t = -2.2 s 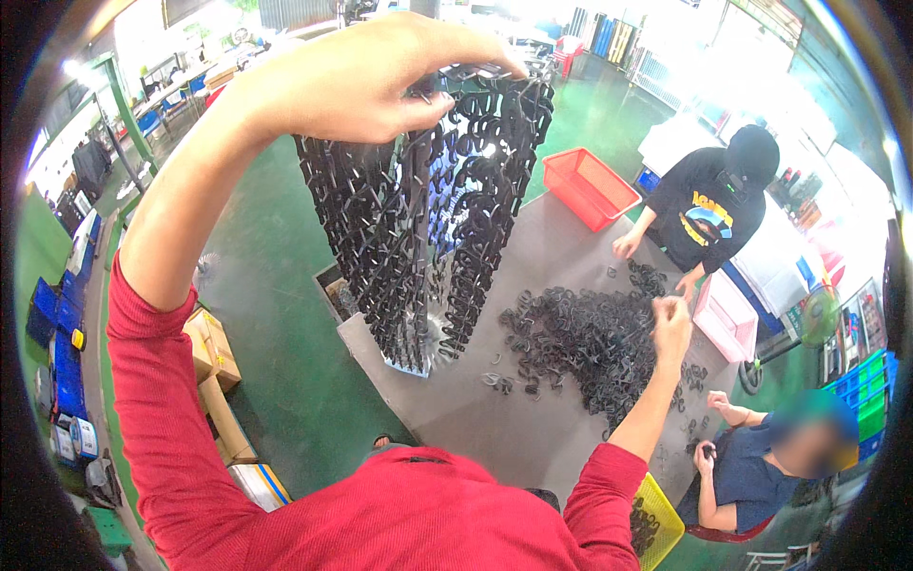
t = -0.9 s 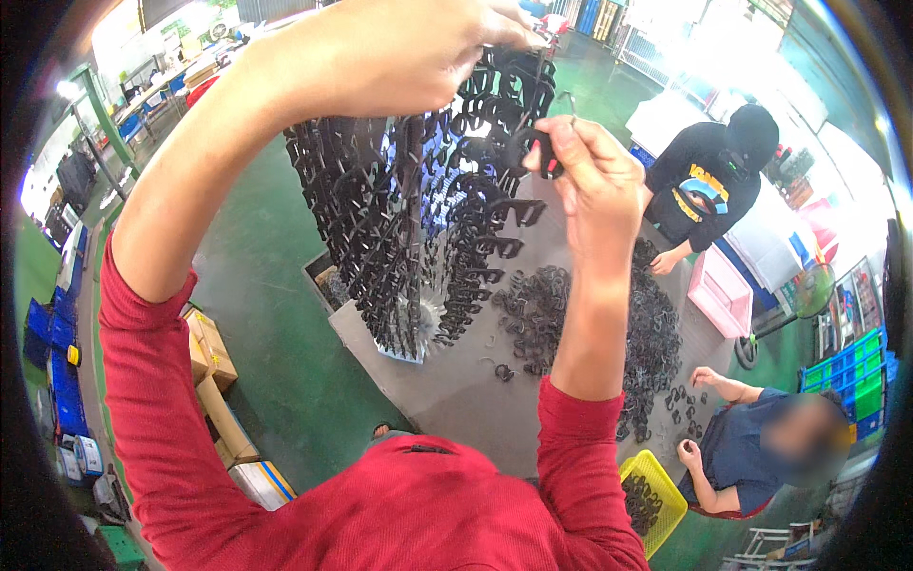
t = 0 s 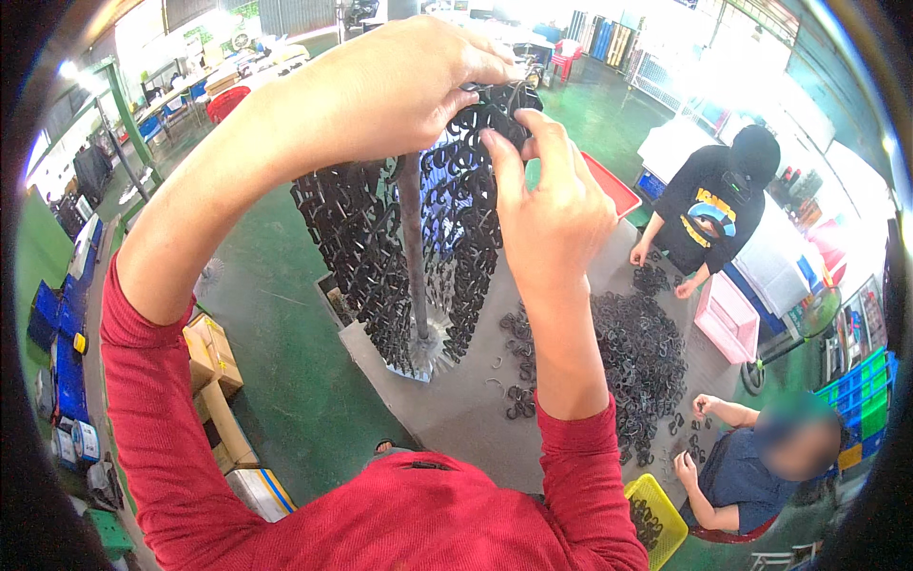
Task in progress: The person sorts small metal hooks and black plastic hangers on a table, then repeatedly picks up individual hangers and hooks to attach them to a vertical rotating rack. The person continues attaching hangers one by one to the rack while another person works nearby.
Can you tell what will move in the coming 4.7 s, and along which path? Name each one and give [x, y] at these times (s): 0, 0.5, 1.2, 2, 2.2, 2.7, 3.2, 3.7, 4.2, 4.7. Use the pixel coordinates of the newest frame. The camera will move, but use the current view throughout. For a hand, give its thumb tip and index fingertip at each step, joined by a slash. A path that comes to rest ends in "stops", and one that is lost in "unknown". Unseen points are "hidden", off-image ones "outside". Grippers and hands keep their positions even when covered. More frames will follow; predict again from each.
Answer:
string of black hangers: hidden hidden hidden [484, 244] [505, 253] hidden hidden hidden hidden hidden
string of black hangers: hidden hidden hidden hidden hidden hidden [479, 241] [512, 250] hidden hidden
left hand: [464, 95]/[508, 75] [475, 90]/[517, 69] [499, 116]/[521, 67] [480, 97]/[517, 87] [482, 84]/[525, 76] [466, 104]/[513, 66] [458, 92]/[518, 67] [462, 87]/[510, 68] [468, 119]/[526, 63] [457, 80]/[520, 65]
right hand: [496, 138]/[524, 120] [525, 124]/[516, 119] [631, 235]/[647, 224] [534, 113]/[519, 112] [559, 135]/[542, 132] [645, 246]/[666, 238] [496, 112]/[522, 108] [585, 137]/[577, 135] [614, 186]/[632, 178] [517, 107]/[519, 103]

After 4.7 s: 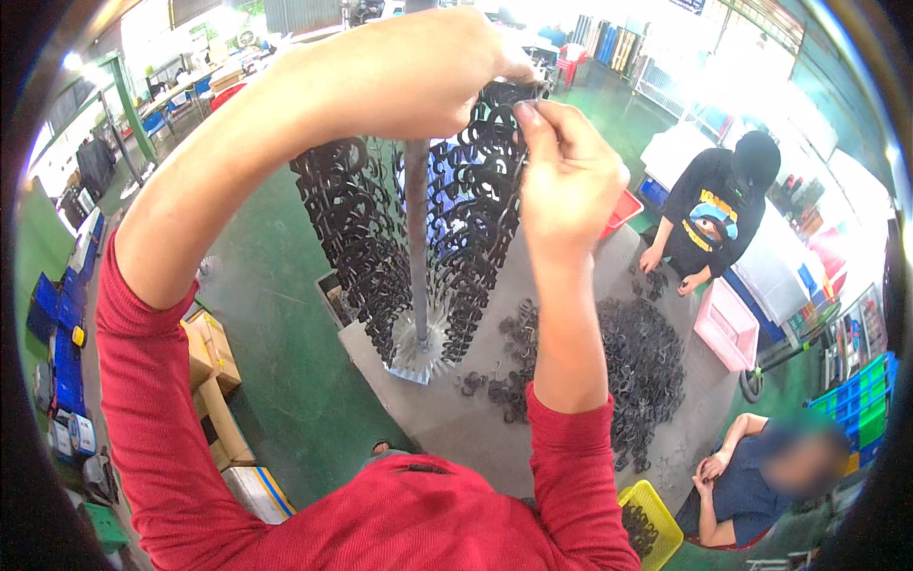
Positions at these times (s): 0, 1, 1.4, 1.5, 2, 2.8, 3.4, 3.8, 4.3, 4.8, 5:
metal rotating rack: [417, 228] [404, 236] [403, 239] [397, 238] [400, 241] [401, 239] [405, 235] [400, 239] [398, 235] stops
string of black hangers: hidden [475, 243] [507, 260] [545, 276] hidden hidden hidden hidden hidden hidden hidden
string of black hangers: hidden hidden hidden hidden hidden hidden [481, 242] [549, 277] hidden hidden hidden
string of black hangers: hidden hidden hidden hidden hidden hidden hidden hidden hidden [490, 263] [561, 274]
left hand: [458, 83]/[522, 69] [473, 113]/[513, 86] [453, 98]/[495, 90] [452, 95]/[500, 84] [466, 103]/[505, 78] [457, 104]/[514, 66] [470, 99]/[493, 95] [447, 86]/[494, 71] [473, 114]/[498, 82] [439, 97]/[492, 85] [435, 94]/[513, 71]
right hand: [519, 111]/[521, 107] [506, 116]/[527, 118] [569, 140]/[558, 138] [620, 163]/[611, 164] [585, 178]/[606, 166] [677, 219]/[678, 220] [509, 109]/[529, 105] [637, 158]/[626, 150] [553, 154]/[577, 133] [560, 139]/[544, 140] [637, 177]/[625, 178]

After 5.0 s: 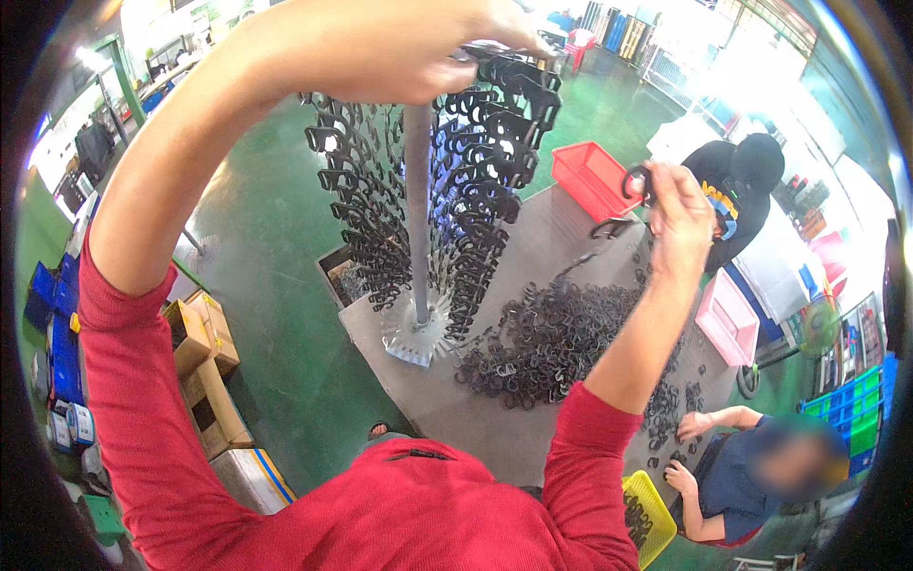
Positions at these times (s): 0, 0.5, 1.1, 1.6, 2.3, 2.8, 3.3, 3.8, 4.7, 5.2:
metal rotating rack: [418, 207] [425, 204] [429, 210] [428, 207] [405, 214] [415, 220] [417, 220] [420, 219] [397, 218] [390, 218]
string of black hangers: hidden hidden hidden hidden hidden [486, 233] [590, 261] hidden hidden hidden
left hand: [465, 62]/[549, 46] [513, 107]/[544, 62] [492, 89]/[543, 75] [476, 62]/[539, 50] [482, 88]/[504, 67] [452, 48]/[489, 49] unknown
right hand: [661, 168]/[648, 167] [540, 125]/[576, 102] [560, 110]/[555, 110] [586, 125]/[570, 122] [645, 227]/[663, 215] [532, 81]/[522, 88] [648, 174]/[643, 181] [530, 110]/[564, 99] [640, 177]/[660, 169] [529, 112]/[522, 108]

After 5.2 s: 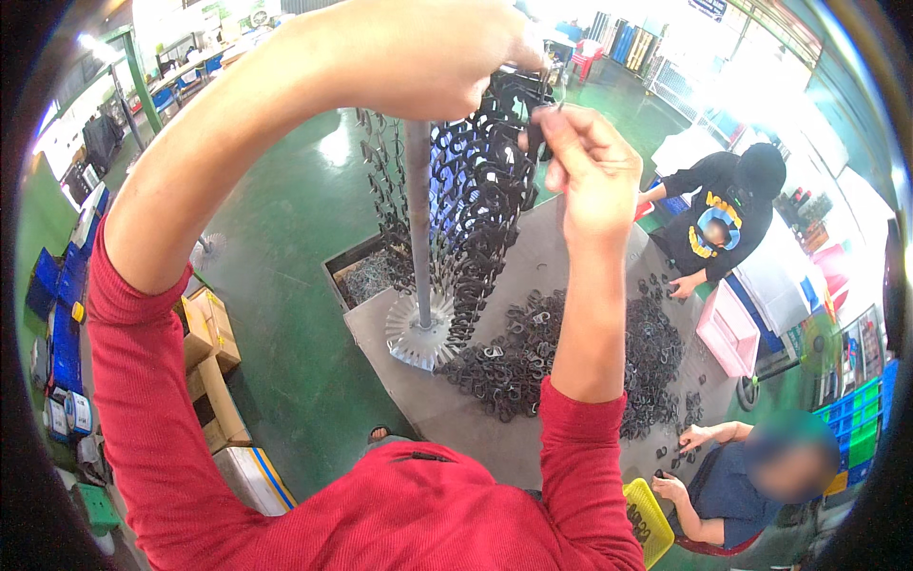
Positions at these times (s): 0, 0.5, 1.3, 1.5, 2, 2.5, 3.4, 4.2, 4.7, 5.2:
metal rotating rack: [419, 213] [420, 215] [420, 214] [431, 212] [440, 214] [433, 211] [423, 207] [424, 212] [432, 206] [427, 203]
string of black hangers: hidden hidden hidden hidden [504, 235] [596, 279] hidden hidden hidden hidden
string of black hangers: hidden hidden hidden hidden hidden hidden hidden [498, 233] [582, 280] hidden
left hand: [494, 92]/[513, 89] [490, 97]/[520, 75] [476, 77]/[531, 56] [502, 90]/[540, 68] [549, 109]/[538, 86] [477, 71]/[536, 56] [480, 69]/[533, 59] [501, 96]/[508, 85] [495, 80]/[543, 66] [515, 87]/[545, 72]
right hand: [547, 120]/[540, 117] [664, 195]/[680, 199] [661, 190]/[655, 193] [653, 207]/[670, 207] [548, 108]/[545, 109] [663, 202]/[659, 203] [654, 175]/[643, 177] [543, 102]/[535, 107] [660, 190]/[649, 191] [529, 117]/[551, 96]

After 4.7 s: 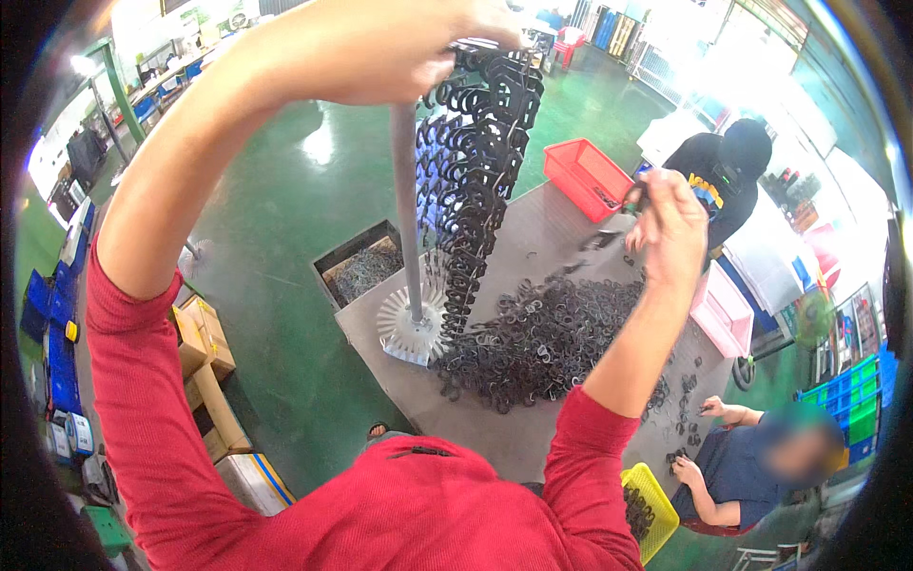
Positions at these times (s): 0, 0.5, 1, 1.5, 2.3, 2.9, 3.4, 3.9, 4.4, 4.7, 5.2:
metal rotating rack: [407, 203] [401, 199] [389, 200] [401, 199] [387, 199] [391, 197] [388, 198] [398, 207] [397, 197] [405, 199] [396, 198]
string of black hangers: hidden [476, 215] [590, 263] hidden hidden hidden hidden hidden hidden hidden hidden
string of black hangers: hidden hidden hidden hidden hidden hidden hidden hidden hidden [483, 212] [550, 247]
left hand: [467, 65]/[518, 48] [488, 72]/[520, 54] [433, 47]/[491, 27] [469, 60]/[481, 58] [446, 60]/[492, 28] [432, 50]/[490, 28] [446, 58]/[502, 34] [455, 60]/[511, 46] [456, 58]/[489, 27] [460, 51]/[495, 44] [442, 48]/[509, 28]
right hand: [647, 173]/[635, 174] [506, 103]/[528, 79] [660, 175]/[651, 182] [504, 97]/[520, 75] [644, 184]/[657, 171] [602, 122]/[583, 120] [561, 131]/[581, 116] [592, 123]/[574, 121] [607, 153]/[622, 145] [499, 74]/[519, 65] [631, 139]/[620, 134]

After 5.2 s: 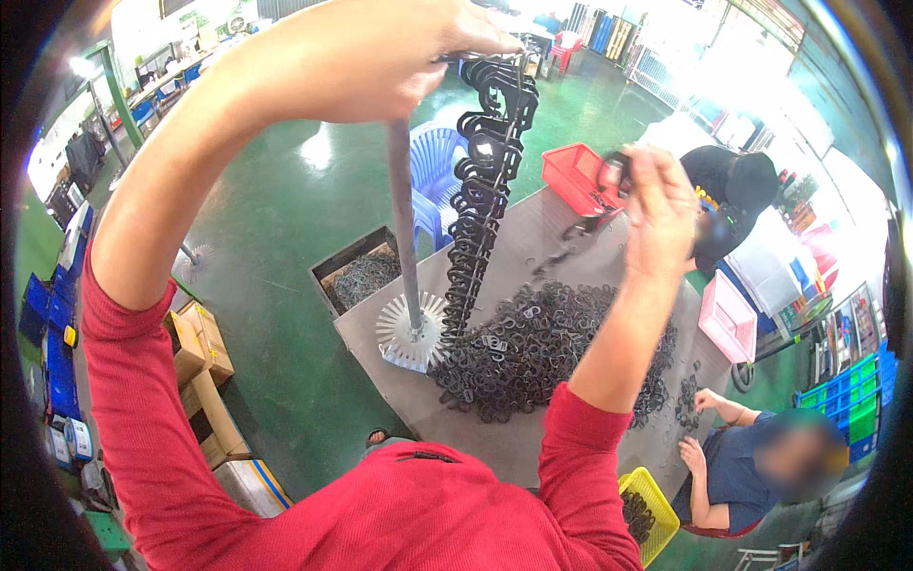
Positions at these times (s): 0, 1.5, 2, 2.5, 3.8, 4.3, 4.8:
metal rotating rack: [402, 213] [405, 213] [412, 213] [413, 209] [415, 215] [435, 222] [416, 226]
string of black hangers: hidden hidden hidden hidden [491, 235] [528, 254] hidden
left hand: [451, 62]/[518, 42] [468, 77]/[514, 58] [455, 59]/[505, 58] [475, 82]/[520, 49] [493, 75]/[524, 72] [521, 74]/[539, 70] [489, 106]/[525, 62]
right hand: [636, 153]/[625, 148] [561, 134]/[588, 122] [583, 125]/[565, 129] [627, 162]/[643, 161] [511, 89]/[536, 94] [613, 130]/[592, 136] [645, 195]/[668, 183]

